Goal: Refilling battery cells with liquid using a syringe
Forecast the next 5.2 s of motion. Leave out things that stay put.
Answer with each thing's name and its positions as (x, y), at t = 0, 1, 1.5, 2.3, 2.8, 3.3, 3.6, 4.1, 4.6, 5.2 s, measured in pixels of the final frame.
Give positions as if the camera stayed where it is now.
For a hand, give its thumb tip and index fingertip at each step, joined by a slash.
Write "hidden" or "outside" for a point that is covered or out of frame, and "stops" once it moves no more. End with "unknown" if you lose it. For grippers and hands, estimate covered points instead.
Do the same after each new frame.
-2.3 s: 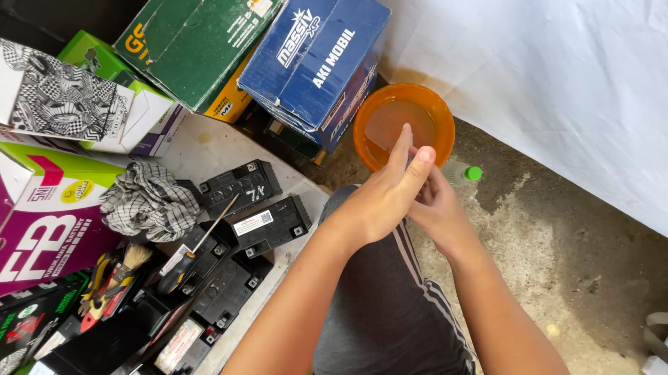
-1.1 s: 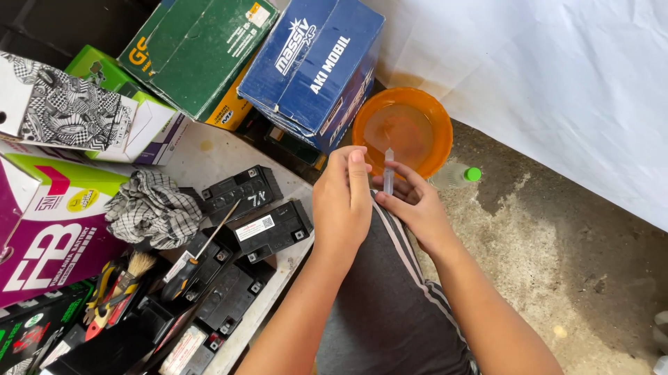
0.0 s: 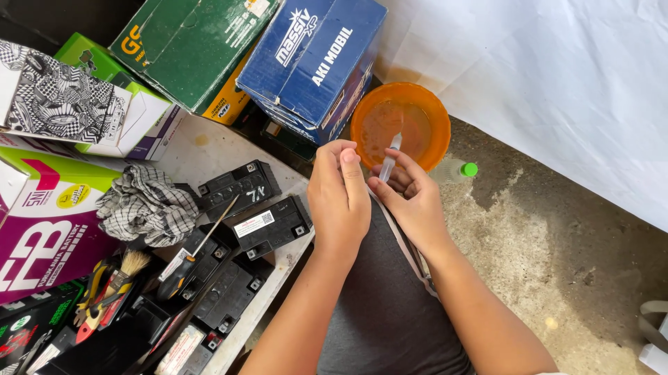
large clear syringe with needle: (388, 165) (390, 160) (391, 160) (392, 159) (393, 159) (394, 159) (394, 159) (392, 158) (392, 155) (205, 241)
left hand: (342, 152)/(351, 145) (350, 148)/(357, 146) (352, 147)/(357, 147) (356, 145)/(358, 148) (357, 145)/(360, 150) (358, 144)/(362, 151) (357, 144)/(361, 151) (354, 143)/(361, 150) (358, 145)/(357, 153) (205, 285)/(178, 270)
right hand: (372, 183)/(386, 148) (378, 170)/(386, 149) (379, 169)/(386, 147) (380, 167)/(386, 149) (381, 167)/(386, 151) (382, 166)/(387, 151) (383, 166)/(387, 152) (384, 166)/(388, 155) (374, 173)/(385, 150) (242, 251)/(209, 220)

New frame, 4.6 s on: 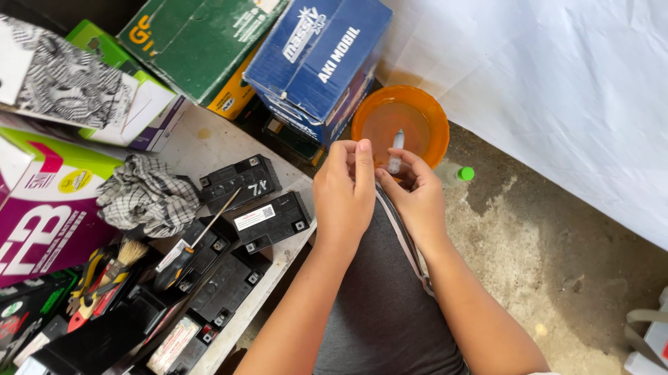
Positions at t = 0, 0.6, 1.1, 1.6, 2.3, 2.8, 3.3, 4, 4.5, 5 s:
large clear syringe with needle: (396, 155) (218, 228) outside outside outside outside outside outside outside outside
left hand: (366, 143)/(363, 151) (216, 272)/(193, 255) outside outside outside outside outside outside outside outside
right hand: (378, 172)/(389, 150) (251, 241)/(221, 210) outside outside outside outside outside outside outside outside

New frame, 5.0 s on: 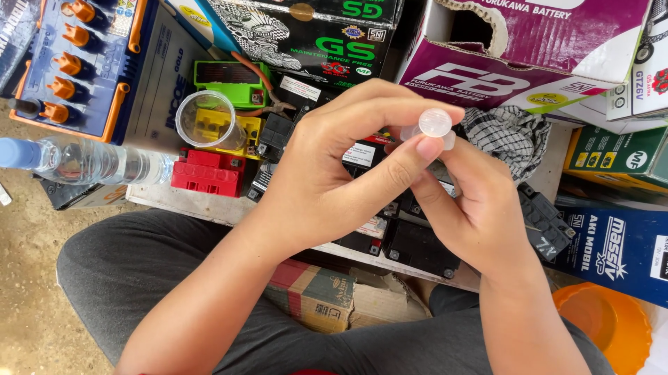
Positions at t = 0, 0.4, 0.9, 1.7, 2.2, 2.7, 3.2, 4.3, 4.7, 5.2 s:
large clear syringe with needle: (429, 133) (448, 128) (455, 117) (464, 119) (467, 125) (471, 130) hidden (309, 265) (307, 262) (309, 257)
left hand: (435, 143)/(453, 120) (443, 134)/(474, 120) (452, 115)/(482, 105) (486, 91)/(514, 87) (509, 62)/(544, 27) (514, 67)/(536, 7) (488, 96)/(493, 6) outside/(311, 286) outside/(292, 253) outside/(301, 255)
right hand: (415, 165)/(406, 151) (423, 162)/(419, 156) (423, 159)/(417, 139) (424, 162)/(416, 151) (424, 163)/(415, 149) (425, 161)/(422, 167) (431, 163)/(436, 176) (302, 226)/(309, 210) (306, 235)/(307, 212) (313, 219)/(306, 208)

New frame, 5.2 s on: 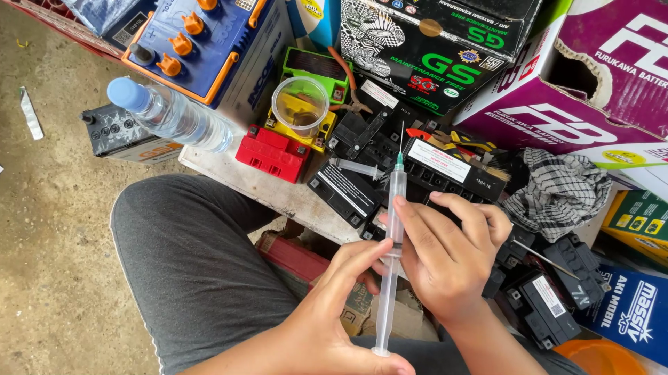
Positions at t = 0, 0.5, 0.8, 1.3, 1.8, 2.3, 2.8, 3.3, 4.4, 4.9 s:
large clear syringe with needle: (394, 246) (355, 218) (310, 191) (299, 173) (298, 167) (301, 164) (301, 161) (299, 161) (332, 173) (653, 243)
black motorcycle battery with open cells and white label: (449, 179) (449, 179) (449, 179) (449, 179) (440, 186) (442, 187) (443, 187) (442, 186) (461, 193) (479, 189)
left hand: (404, 374)/(387, 243) (368, 349)/(352, 223) (341, 298)/(310, 179) (319, 271)/(299, 163) (318, 250)/(296, 160) (320, 228)/(301, 158) (326, 213)/(303, 164) (324, 207)/(301, 170) (350, 237)/(321, 190) (656, 301)/outside
right hand: (401, 213)/(396, 202) (384, 220)/(386, 197) (430, 230)/(463, 177) (449, 248)/(519, 181) (457, 235)/(507, 177) (456, 234)/(506, 177) (455, 234)/(505, 177) (456, 235)/(506, 178) (456, 235)/(509, 177) (605, 265)/outside

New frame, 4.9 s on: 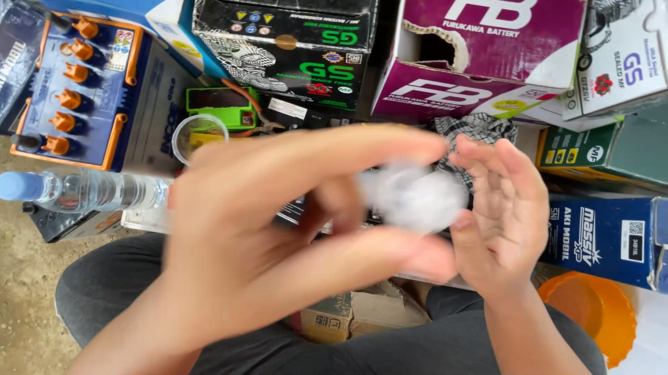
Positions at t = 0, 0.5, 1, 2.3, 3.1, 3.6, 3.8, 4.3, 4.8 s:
large clear syringe with needle: (402, 196) (502, 176) (575, 154) (510, 168) (462, 151) (462, 157) (465, 153) (471, 149) (466, 146)
black motorcycle battery with open cells and white label: (328, 179) (329, 171) (354, 184) (389, 183) (389, 154) stops
left hand: (419, 246)/(399, 143) (522, 227)/(534, 117) (351, 222)/(358, 148) (384, 233)/(421, 142) (454, 170)/(473, 139) (451, 182)/(465, 149) (453, 182)/(468, 157) (462, 176)/(466, 166) (460, 176)/(465, 167)
right hand: (466, 213)/(504, 147) (462, 187)/(478, 152) (542, 164)/(569, 122) (473, 187)/(505, 137) (448, 179)/(443, 143) (477, 156)/(452, 136) (477, 151)/(456, 133) (481, 138)/(470, 129) (483, 124)/(473, 119)

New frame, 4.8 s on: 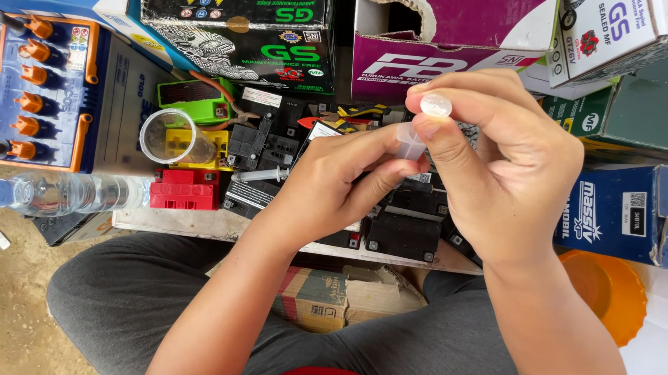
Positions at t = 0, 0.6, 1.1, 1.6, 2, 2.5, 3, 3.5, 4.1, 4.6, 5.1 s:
large clear syringe with needle: (414, 135) (411, 161) (400, 180) (399, 180) (410, 158) (421, 159) (437, 163) (445, 170) (434, 165) (533, 143) (342, 210)
left hand: (410, 170)/(420, 158) (407, 189)/(417, 159) (397, 197)/(405, 159) (398, 200)/(403, 161) (407, 189)/(413, 157) (408, 188)/(417, 167) (414, 191)/(428, 159) (418, 194)/(431, 162) (408, 191)/(424, 161) (360, 228)/(362, 195) (279, 218)/(316, 176)
right hand: (426, 110)/(419, 104) (421, 154)/(410, 146) (410, 178)/(395, 169) (411, 174)/(393, 173) (428, 137)/(418, 136) (447, 118)/(445, 127) (498, 109)/(482, 98) (546, 119)/(527, 100) (418, 199)/(417, 144) (534, 150)/(556, 102) (340, 227)/(354, 201)

